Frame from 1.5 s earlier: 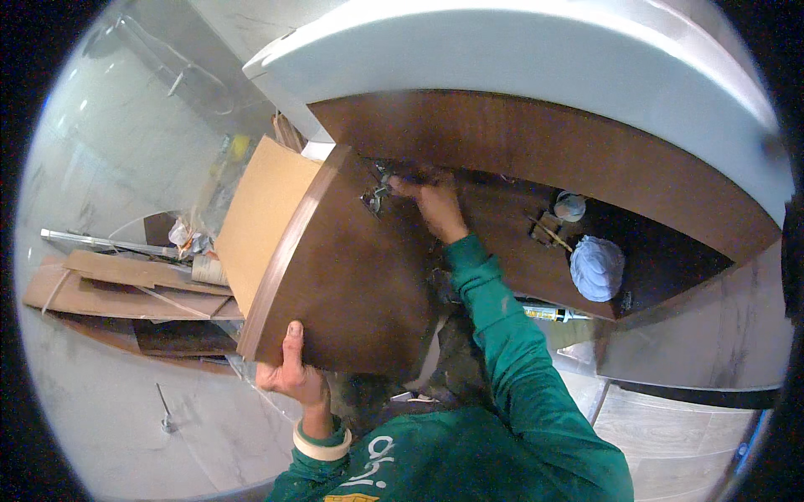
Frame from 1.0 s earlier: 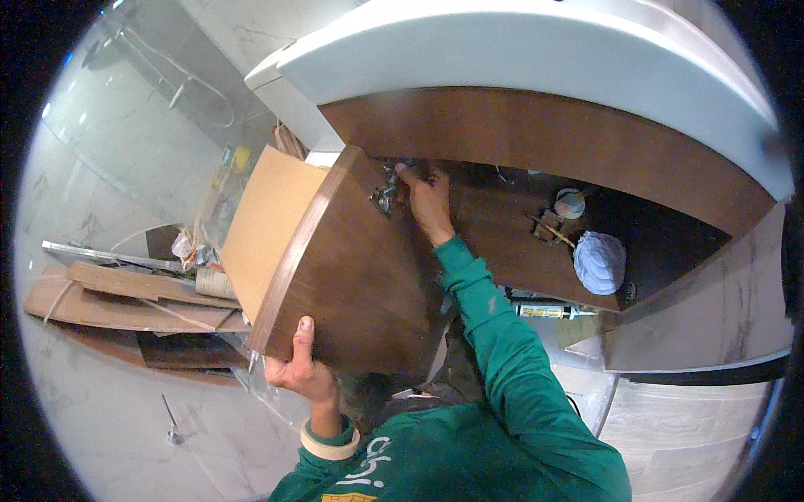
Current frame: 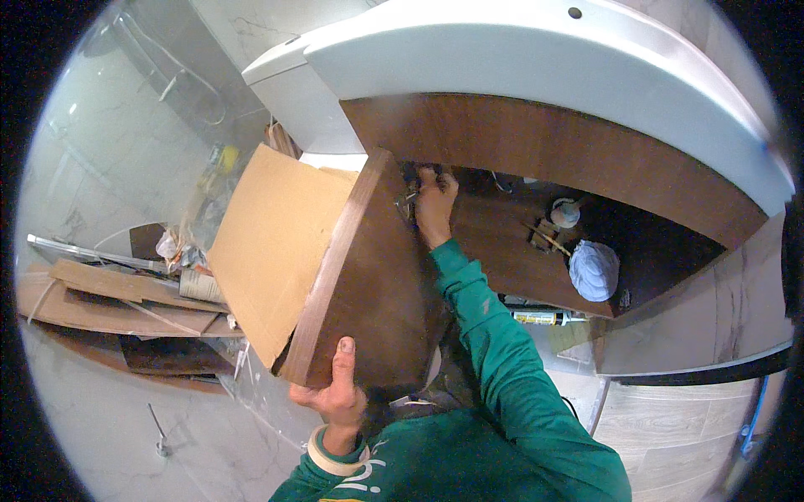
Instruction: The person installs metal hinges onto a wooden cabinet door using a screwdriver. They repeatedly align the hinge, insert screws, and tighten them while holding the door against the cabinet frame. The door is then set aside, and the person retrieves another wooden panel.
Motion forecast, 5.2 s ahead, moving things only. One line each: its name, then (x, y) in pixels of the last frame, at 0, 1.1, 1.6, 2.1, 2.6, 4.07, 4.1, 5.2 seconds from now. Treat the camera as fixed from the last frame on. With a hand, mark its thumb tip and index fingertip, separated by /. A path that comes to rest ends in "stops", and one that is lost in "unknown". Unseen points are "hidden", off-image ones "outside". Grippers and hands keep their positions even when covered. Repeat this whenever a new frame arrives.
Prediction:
curved wooden cabinet door with two hinges: (367, 286) (326, 314) (190, 347) (108, 344) (139, 287) (273, 228) stops
left hand: (345, 342)/(309, 324) (304, 385)/(277, 366) (112, 430)/(110, 399) unknown
right hand: (424, 172)/(431, 173) (440, 179)/(445, 172) (352, 283)/(365, 220) (256, 396)/(214, 384) (256, 310)/(226, 282) (324, 267)/(322, 215) (323, 266)/(322, 215) (580, 287)/(598, 286)

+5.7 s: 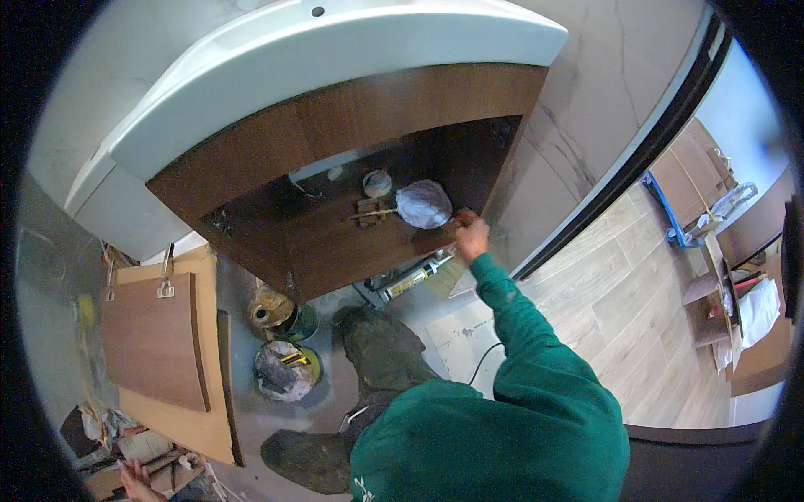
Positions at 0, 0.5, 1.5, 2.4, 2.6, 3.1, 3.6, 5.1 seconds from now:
left hand: (125, 455)/(123, 454) (103, 420)/(92, 401) (219, 186)/(225, 173) (219, 186)/(225, 175) (218, 189)/(224, 179) (194, 203)/(219, 193) (283, 378)/(274, 378) (272, 396)/(265, 394)
right hand: (452, 222)/(458, 215) (501, 115)/(522, 92) (495, 164)/(516, 148) (412, 289)/(415, 252) (415, 288)/(415, 252) (413, 285)/(420, 246) (413, 284)/(412, 246) (338, 336)/(327, 311)

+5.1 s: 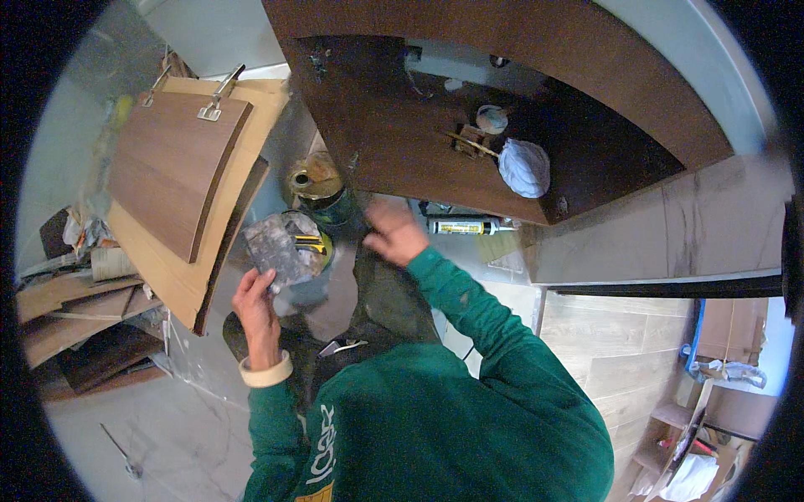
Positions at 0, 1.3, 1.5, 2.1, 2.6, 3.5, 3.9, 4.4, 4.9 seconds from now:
worn gray sandpaper sheet: (278, 250) (522, 230) (466, 219) (484, 218) (394, 198) (537, 270) (564, 219) (580, 214) (559, 220)
left hand: (269, 273)/(263, 267) (290, 292)/(287, 288) (284, 291)/(282, 288) (272, 296)/(271, 292) (267, 314)/(266, 309) (409, 228)/(399, 191) (418, 238)/(416, 198) (400, 234)/(399, 195) (392, 233)/(387, 192)
right hand: (369, 242)/(373, 211) (506, 236)/(537, 221) (451, 231)/(480, 206) (471, 234)/(496, 206) (375, 221)/(405, 186) (541, 272)/(540, 263) (576, 211)/(580, 226) (594, 200)/(600, 208) (567, 213)/(575, 217)

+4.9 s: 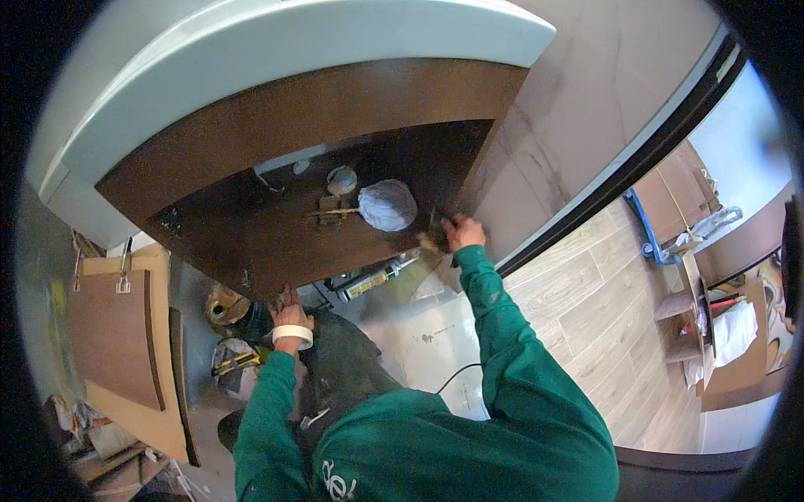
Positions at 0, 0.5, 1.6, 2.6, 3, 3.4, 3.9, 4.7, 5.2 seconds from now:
worn gray sandpaper sheet: (436, 232) (415, 213) (196, 224) (239, 342) (224, 367) (224, 367) hidden hidden hidden
left hand: (311, 319)/(290, 287) (275, 235)/(270, 210) (94, 353)/(118, 296) (251, 455)/(256, 441) (258, 407)/(261, 392) (286, 368)/(289, 360) (283, 409)/(294, 397) unknown
right hand: (442, 220)/(454, 219) (435, 203)/(420, 195) (208, 199)/(210, 191) (244, 346)/(250, 326) (399, 43)/(400, 19) outside outside unknown

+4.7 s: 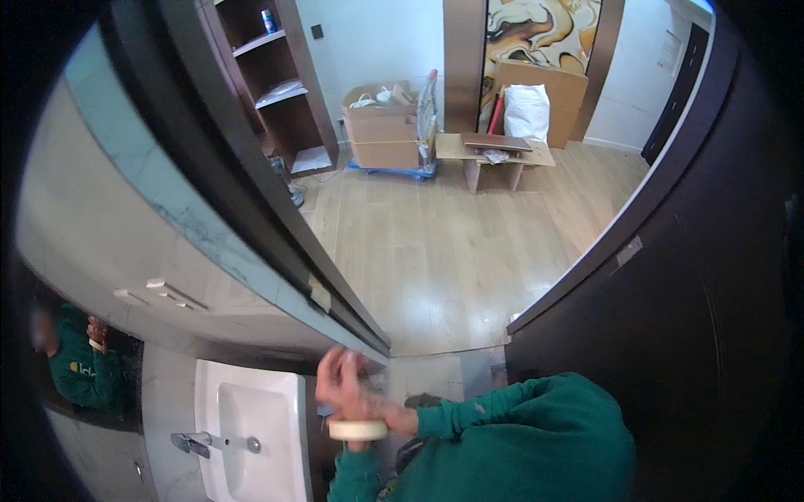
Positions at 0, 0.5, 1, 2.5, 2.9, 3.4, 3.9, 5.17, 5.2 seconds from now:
curved brown wooden door panel: (495, 142) (495, 142) (495, 142) (495, 142) (483, 122) (456, 85) (431, 72) (460, 66) (457, 63)
strip of masking tape: hidden hidden hidden (498, 154) (494, 150) (487, 77) (469, 66) (496, 56) (492, 53)
left hand: (345, 356)/(339, 346) (465, 133)/(457, 134) (447, 143)/(443, 148) (463, 135)/(462, 144) (472, 58)/(473, 65) (504, 23)/(496, 25) (506, 16)/(495, 9) (518, 9)/(515, 6) (517, 7)/(515, 5)
right hand: (351, 405)/(332, 394) (434, 187)/(393, 203) (460, 159)/(452, 169) (535, 148)/(532, 157) (515, 117)/(507, 126) (487, 99)/(475, 113) (469, 86)/(455, 97) (495, 77)/(480, 83) (495, 76)/(480, 83)

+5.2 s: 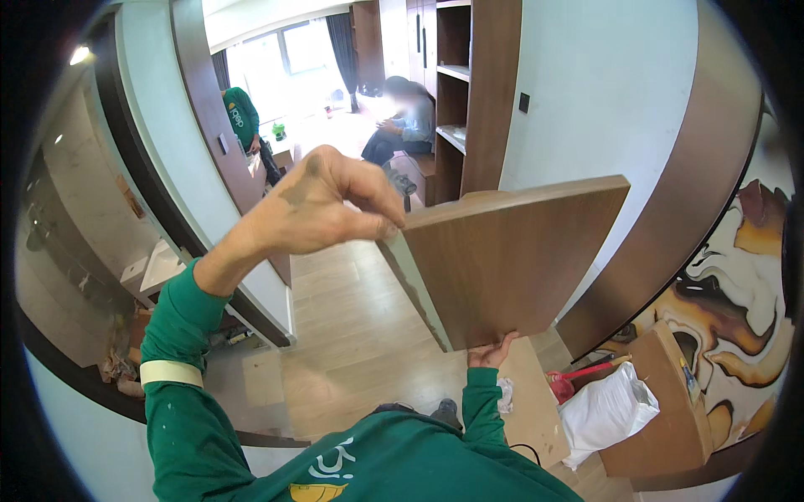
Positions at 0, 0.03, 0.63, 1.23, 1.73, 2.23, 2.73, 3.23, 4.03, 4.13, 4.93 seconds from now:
curved brown wooden door panel: (500, 264) (503, 256) (520, 199) (572, 143) (650, 130) (726, 245) (751, 404) hidden hidden hidden hidden
strip of masking tape: (420, 289) (420, 279) (427, 215) (420, 197) (413, 272) (327, 370) (484, 377) (642, 350) (668, 381) (661, 384) hidden
left hand: (383, 222)/(395, 209) (383, 213)/(393, 204) (381, 106)/(393, 97) (345, 267)/(351, 255) (311, 336)/(312, 333) (303, 357)/(302, 356) (462, 356)/(464, 353) (683, 337)/(685, 331) (679, 365)/(680, 362) (670, 367)/(671, 362) (701, 365)/(702, 360)
right hand: (519, 327)/(505, 312) (520, 326)/(505, 311) (509, 300)/(501, 285) (533, 249)/(520, 232) (586, 234)/(568, 211) (643, 327)/(633, 295) (674, 458)/(675, 434) outside outside outside outside/(659, 493)

